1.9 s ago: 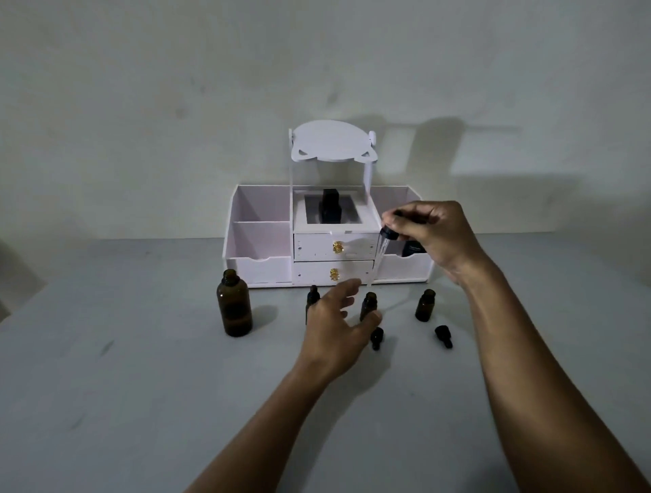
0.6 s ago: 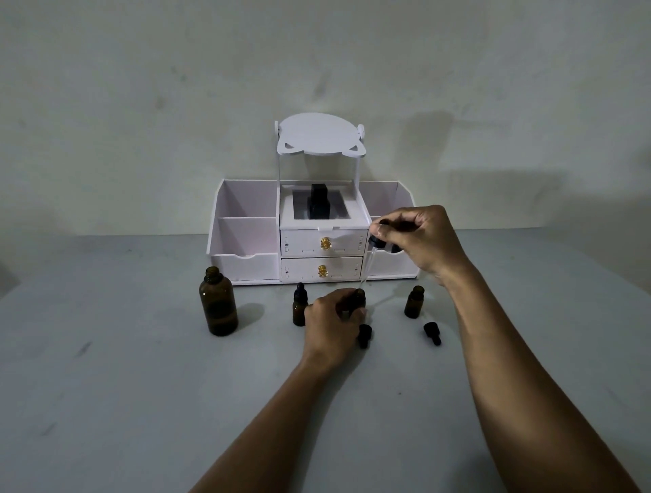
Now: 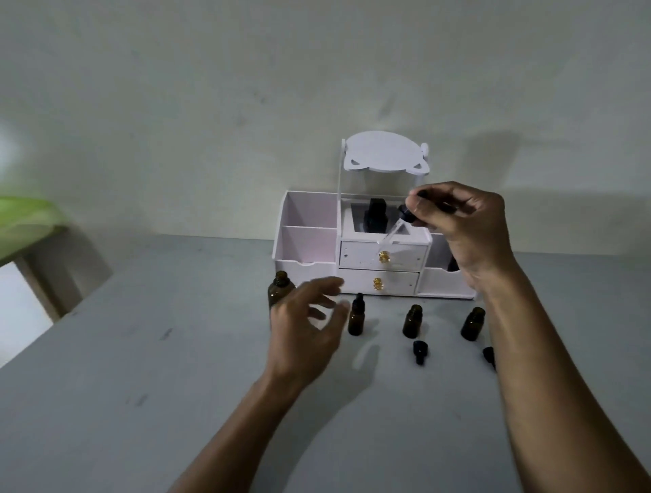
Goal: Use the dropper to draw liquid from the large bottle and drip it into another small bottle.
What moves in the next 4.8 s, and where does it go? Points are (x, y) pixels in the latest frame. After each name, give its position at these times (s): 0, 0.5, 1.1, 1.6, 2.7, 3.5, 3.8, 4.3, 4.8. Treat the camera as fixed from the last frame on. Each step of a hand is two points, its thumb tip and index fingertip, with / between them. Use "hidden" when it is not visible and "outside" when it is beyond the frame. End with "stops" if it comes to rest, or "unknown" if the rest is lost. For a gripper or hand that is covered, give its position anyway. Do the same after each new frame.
large glass dropper with black cap: (408, 213) (320, 221) (278, 254) (281, 278) (336, 185) (440, 247) (435, 254) (434, 258) (436, 249)
left hand: (344, 301)/(341, 280) (279, 308)/(274, 279) (281, 313)/(278, 286) (281, 313)/(277, 288) (273, 283)/(259, 265) (420, 321)/(399, 292) (415, 327)/(411, 305) (412, 327)/(409, 306) (413, 327)/(403, 301)
right hand: (409, 201)/(413, 193) (322, 210)/(327, 205) (274, 245)/(277, 239) (277, 264)/(280, 263) (337, 168)/(338, 164) (438, 235)/(441, 233) (432, 242)/(436, 240) (431, 245)/(434, 241) (433, 234)/(436, 233)

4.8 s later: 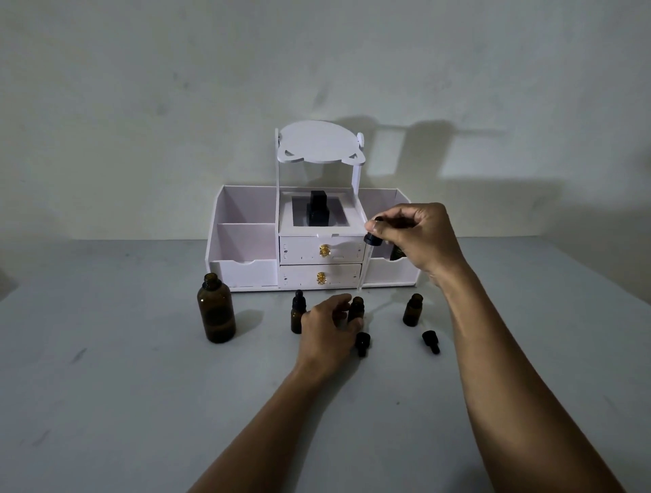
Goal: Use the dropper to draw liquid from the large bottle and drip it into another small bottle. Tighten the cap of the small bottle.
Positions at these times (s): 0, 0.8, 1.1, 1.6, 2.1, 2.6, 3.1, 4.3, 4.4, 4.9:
large glass dropper with black cap: (373, 239) (261, 215) (246, 227) (209, 276) stops
small black dropper cap: (362, 343) (362, 343) (362, 343) (362, 343) (362, 343) (366, 347) (373, 272) (362, 296) stops
left hand: (357, 319)/(348, 294) (209, 310)/(191, 273) (216, 316)/(209, 286) (214, 315)/(208, 287) (204, 299)/(188, 272) (341, 333)/(336, 297) (363, 322)/(343, 291) (357, 318)/(356, 299) stops
right hand: (369, 224)/(373, 223) (263, 204)/(268, 198) (247, 217)/(249, 211) (206, 263)/(206, 253) (292, 277)/(284, 262) (367, 348)/(352, 347) (373, 273)/(378, 264) (363, 298)/(358, 282) (364, 296)/(358, 281) (356, 296)/(363, 281)

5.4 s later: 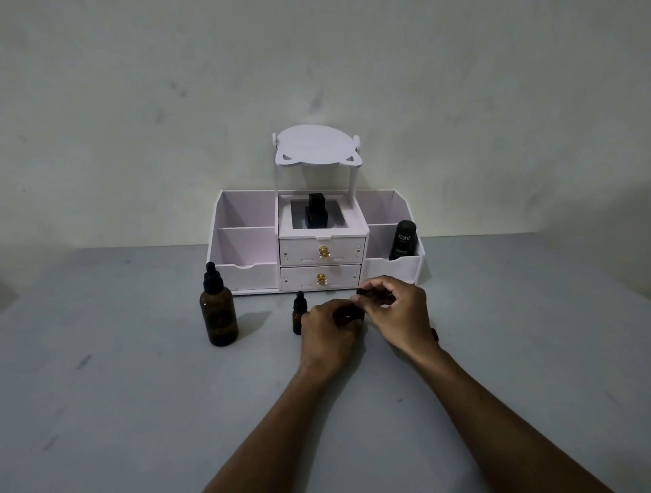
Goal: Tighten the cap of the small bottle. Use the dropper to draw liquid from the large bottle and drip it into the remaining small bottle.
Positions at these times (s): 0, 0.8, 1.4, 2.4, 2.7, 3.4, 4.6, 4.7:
large glass dropper with black cap: (213, 280) (213, 280) (213, 280) (212, 284) (214, 284) (218, 206) (444, 246) (444, 246)
left hand: (358, 316)/(357, 299) (356, 319)/(358, 301) (260, 298)/(253, 283) (216, 326)/(208, 296) (216, 327)/(208, 297) (208, 312)/(183, 277) (422, 308)/(399, 285) (422, 310)/(402, 287)
right hand: (355, 295)/(361, 285) (356, 299)/(359, 290) (302, 262)/(303, 247) (202, 269)/(205, 265) (202, 267)/(207, 269) (209, 189)/(210, 189) (441, 231)/(442, 233) (441, 232)/(442, 235)

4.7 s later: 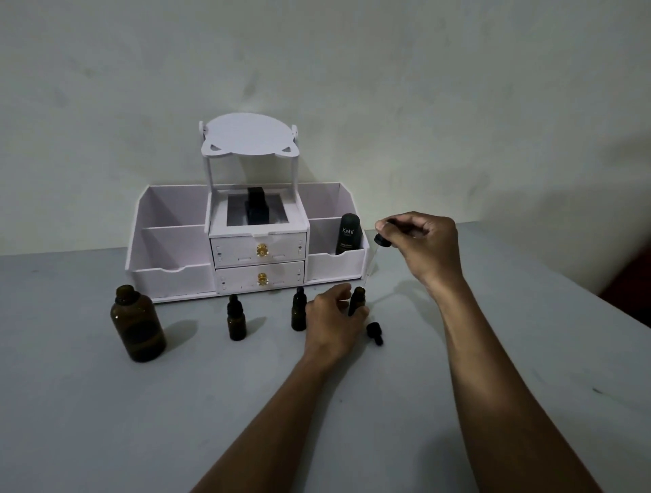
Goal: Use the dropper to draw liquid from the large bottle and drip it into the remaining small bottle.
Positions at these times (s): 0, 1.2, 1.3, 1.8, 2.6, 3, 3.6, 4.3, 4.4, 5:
large glass dropper with black cap: (384, 239) (383, 232) (385, 224) (250, 216) (124, 234) (120, 293) (126, 294) (129, 190) (174, 183) (376, 215)
left hand: (367, 304)/(347, 282) (363, 316)/(349, 284) (363, 324)/(347, 289) (191, 308)/(186, 288) (138, 333)/(128, 301) (137, 333)/(127, 302) (138, 332)/(127, 300) (119, 319)/(75, 286) (115, 312)/(75, 285) (359, 312)/(342, 282)
right hand: (380, 224)/(380, 227) (381, 214)/(383, 218) (383, 206)/(386, 210) (248, 202)/(252, 192) (119, 219)/(121, 214) (107, 273)/(112, 270) (115, 275)/(119, 279) (124, 169)/(130, 155) (174, 161)/(172, 154) (373, 199)/(372, 200)

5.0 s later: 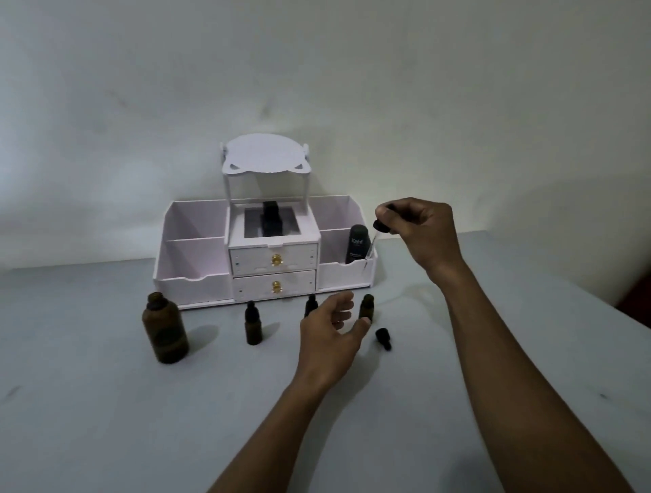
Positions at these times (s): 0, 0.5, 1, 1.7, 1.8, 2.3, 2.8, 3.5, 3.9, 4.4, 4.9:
large glass dropper with black cap: (382, 226) (391, 238) (384, 246) (383, 252) (383, 252) (381, 227) (249, 230) (165, 249) (154, 297) (155, 299) (151, 219)
left hand: (368, 317)/(352, 289) (374, 310)/(355, 287) (371, 312)/(367, 295) (371, 314)/(370, 297) (371, 314)/(370, 297) (367, 330)/(354, 300) (162, 299)/(159, 288) (161, 335)/(156, 305) (160, 332)/(155, 305) (161, 333)/(155, 306) (155, 331)/(128, 289)
right hand: (379, 211)/(378, 212) (388, 226)/(386, 226) (379, 235)/(380, 235) (378, 239)/(380, 243) (378, 239)/(379, 240) (378, 213)/(380, 212) (242, 225)/(245, 213) (161, 241)/(163, 234) (144, 281)/(148, 277) (145, 284)/(148, 285) (151, 205)/(157, 200)

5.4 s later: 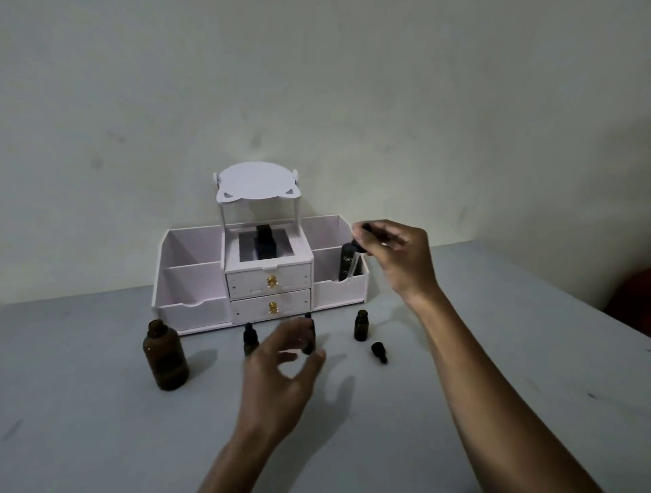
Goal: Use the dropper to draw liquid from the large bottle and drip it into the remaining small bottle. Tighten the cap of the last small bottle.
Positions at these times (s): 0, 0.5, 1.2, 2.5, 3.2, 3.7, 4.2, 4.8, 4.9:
large glass dropper with black cap: (360, 244) (383, 262) (376, 272) (232, 250) (165, 276) (156, 322) stops
small black dropper cap: (378, 351) (378, 351) (378, 351) (378, 351) (378, 351) (378, 351) (378, 351) (396, 294) (395, 289)
left hand: (323, 352)/(315, 322) (369, 327)/(346, 304) (368, 330)/(362, 312) (156, 332)/(137, 313) (165, 367)/(159, 336) (166, 366)/(145, 330) (273, 371)/(270, 352) (370, 327)/(345, 305) (374, 326)/(351, 305)
right hand: (357, 232)/(356, 230) (380, 250)/(380, 248) (372, 260)/(373, 262) (234, 241)/(234, 236) (160, 267)/(161, 258) (150, 322)/(155, 293) (373, 344)/(377, 330) (387, 301)/(394, 291) (386, 293)/(392, 281)

